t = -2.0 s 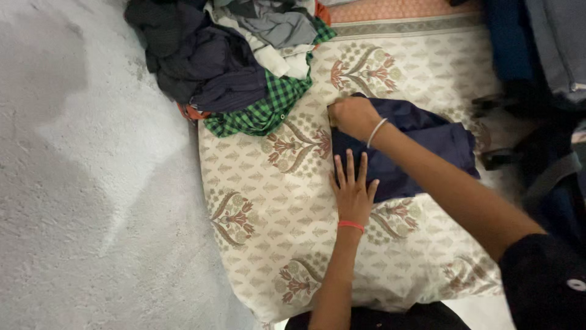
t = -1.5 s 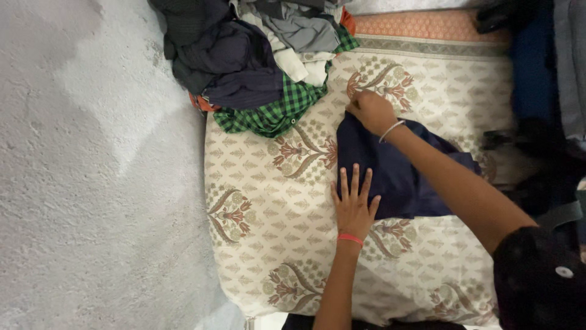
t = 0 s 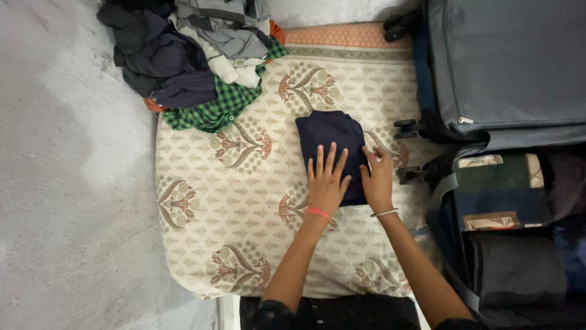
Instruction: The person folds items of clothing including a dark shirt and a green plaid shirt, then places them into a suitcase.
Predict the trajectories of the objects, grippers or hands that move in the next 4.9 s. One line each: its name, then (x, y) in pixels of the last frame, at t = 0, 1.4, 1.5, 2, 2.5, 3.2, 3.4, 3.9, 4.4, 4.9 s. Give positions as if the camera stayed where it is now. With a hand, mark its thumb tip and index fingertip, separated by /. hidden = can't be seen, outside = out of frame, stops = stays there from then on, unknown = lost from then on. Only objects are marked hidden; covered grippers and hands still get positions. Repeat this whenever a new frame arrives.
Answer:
dark navy shirt: (332, 156) (336, 159) (336, 159) (336, 154) (335, 155) (339, 155) (340, 162) (435, 202) (496, 202) (495, 157)
left hand: (349, 177)/(345, 150) (335, 195)/(294, 187) (329, 195)/(305, 187) (319, 213)/(317, 207) (323, 220)/(319, 216) (338, 191)/(336, 189) (311, 184)/(329, 186) (388, 186)/(394, 184) (475, 201)/(470, 187) (470, 176)/(460, 162)
right hand: (364, 164)/(367, 146) (327, 114)/(336, 102) (360, 138)/(370, 132) (356, 175)/(367, 160) (362, 174)/(374, 161) (364, 183)/(361, 180) (373, 184)/(366, 176) (505, 236)/(490, 223) outside/(580, 225) outside/(582, 158)

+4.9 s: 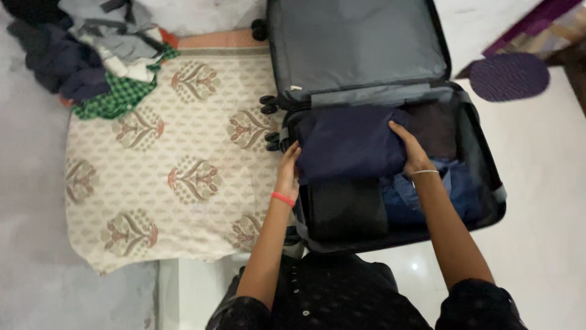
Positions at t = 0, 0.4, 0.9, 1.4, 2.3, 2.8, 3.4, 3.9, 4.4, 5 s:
dark navy shirt: (352, 144) (339, 146) (335, 148) (330, 151) (338, 152) stops
green plaid shirt: (114, 97) (114, 97) (114, 97) (114, 97) (114, 97) (114, 97) (114, 97) (114, 97) (114, 97) (91, 122)
left hand: (297, 149)/(298, 142) (316, 154)/(304, 139) (317, 139)/(294, 129) (308, 156)/(293, 148) (333, 140)/(320, 121) (339, 151)/(329, 129) (302, 155)/(296, 128) (182, 177)/(167, 149) (96, 177)/(84, 158) (91, 134)/(86, 126)
right hand: (391, 124)/(382, 128) (365, 124)/(364, 129) (352, 137)/(361, 114) (351, 140)/(358, 118) (337, 138)/(339, 116) (344, 147)/(350, 125) (304, 149)/(304, 123) (177, 176)/(169, 149) (124, 158)/(130, 147) (105, 134)/(125, 126)

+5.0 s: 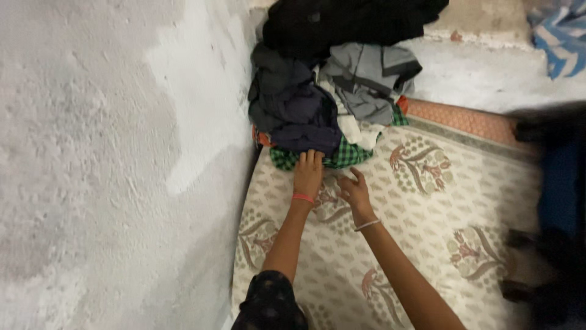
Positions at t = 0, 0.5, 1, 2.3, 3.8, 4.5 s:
green plaid shirt: (334, 156) (347, 110) (447, 120) (364, 229) (357, 246) (360, 248)
left hand: (320, 164)/(320, 153) (336, 134)/(332, 114) (314, 129)/(299, 103) (280, 229)/(276, 214) (334, 255)/(335, 243) (334, 288)/(341, 280)
right hand: (343, 176)/(354, 166) (362, 108)/(360, 97) (568, 157)/(557, 121) (445, 273)/(442, 265) (406, 242)/(403, 233) (430, 292)/(429, 280)

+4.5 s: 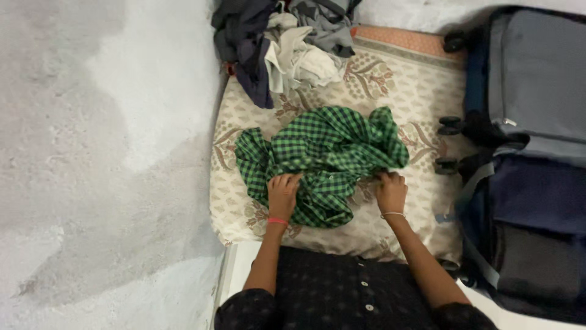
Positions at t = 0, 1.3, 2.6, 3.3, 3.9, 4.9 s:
green plaid shirt: (320, 163) (315, 168) (319, 174) (318, 173) (314, 176) (316, 170)
left hand: (296, 184)/(301, 175) (272, 195)/(270, 185) (345, 145)/(340, 143) (346, 147)/(340, 144) (339, 153)/(338, 146) (313, 128)/(308, 128)
right hand: (381, 185)/(379, 175) (355, 145)/(352, 134) (359, 151)/(357, 146) (356, 152)/(355, 141) (351, 152)/(351, 146) (352, 154)/(354, 136)

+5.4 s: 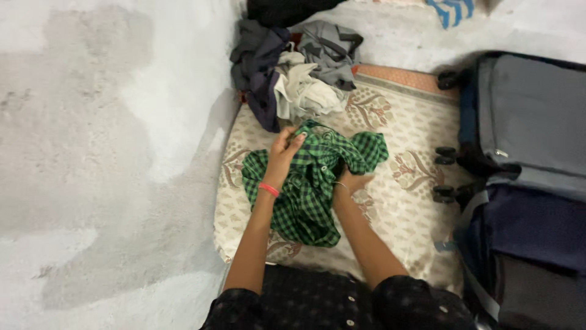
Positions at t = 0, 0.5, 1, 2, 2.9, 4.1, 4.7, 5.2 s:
green plaid shirt: (309, 179) (313, 161) (380, 156) (365, 162) (360, 166) (363, 170) stops
left hand: (302, 136)/(301, 133) (277, 105)/(280, 106) (335, 105)/(327, 103) (311, 171)/(307, 166) (311, 165)/(312, 161) (333, 172)/(327, 168) (332, 172)/(323, 162) (330, 174)/(333, 162)
right hand: (338, 164)/(366, 158) (404, 143)/(391, 140) (492, 154)/(497, 143) (327, 143)/(325, 133) (337, 157)/(331, 151) (340, 172)/(340, 166) (337, 176)/(340, 167) (338, 177)/(340, 170)

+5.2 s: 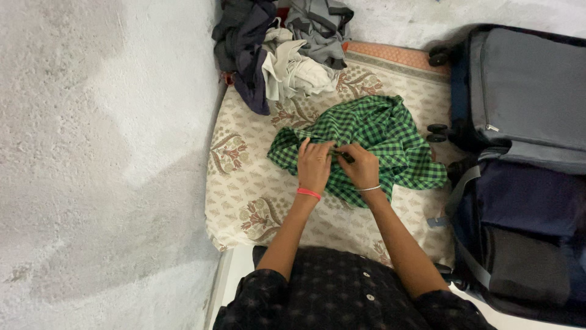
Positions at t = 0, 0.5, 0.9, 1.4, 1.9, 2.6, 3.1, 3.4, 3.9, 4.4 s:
left hand: (330, 154)/(332, 142) (325, 143)/(327, 137) (323, 130)/(319, 123) (337, 145)/(333, 143) (339, 145)/(336, 145) (351, 147)/(351, 148) (349, 146)/(350, 151) (351, 148)/(353, 132) (350, 150)/(351, 143) (325, 125)/(326, 120)
right hand: (339, 157)/(340, 150) (343, 149)/(340, 143) (359, 130)/(361, 127) (364, 105)/(365, 100) (351, 124)/(354, 119) (361, 145)/(361, 141) (358, 151)/(360, 142) (358, 150)/(360, 142) (358, 152)/(359, 146) (427, 137)/(432, 135)

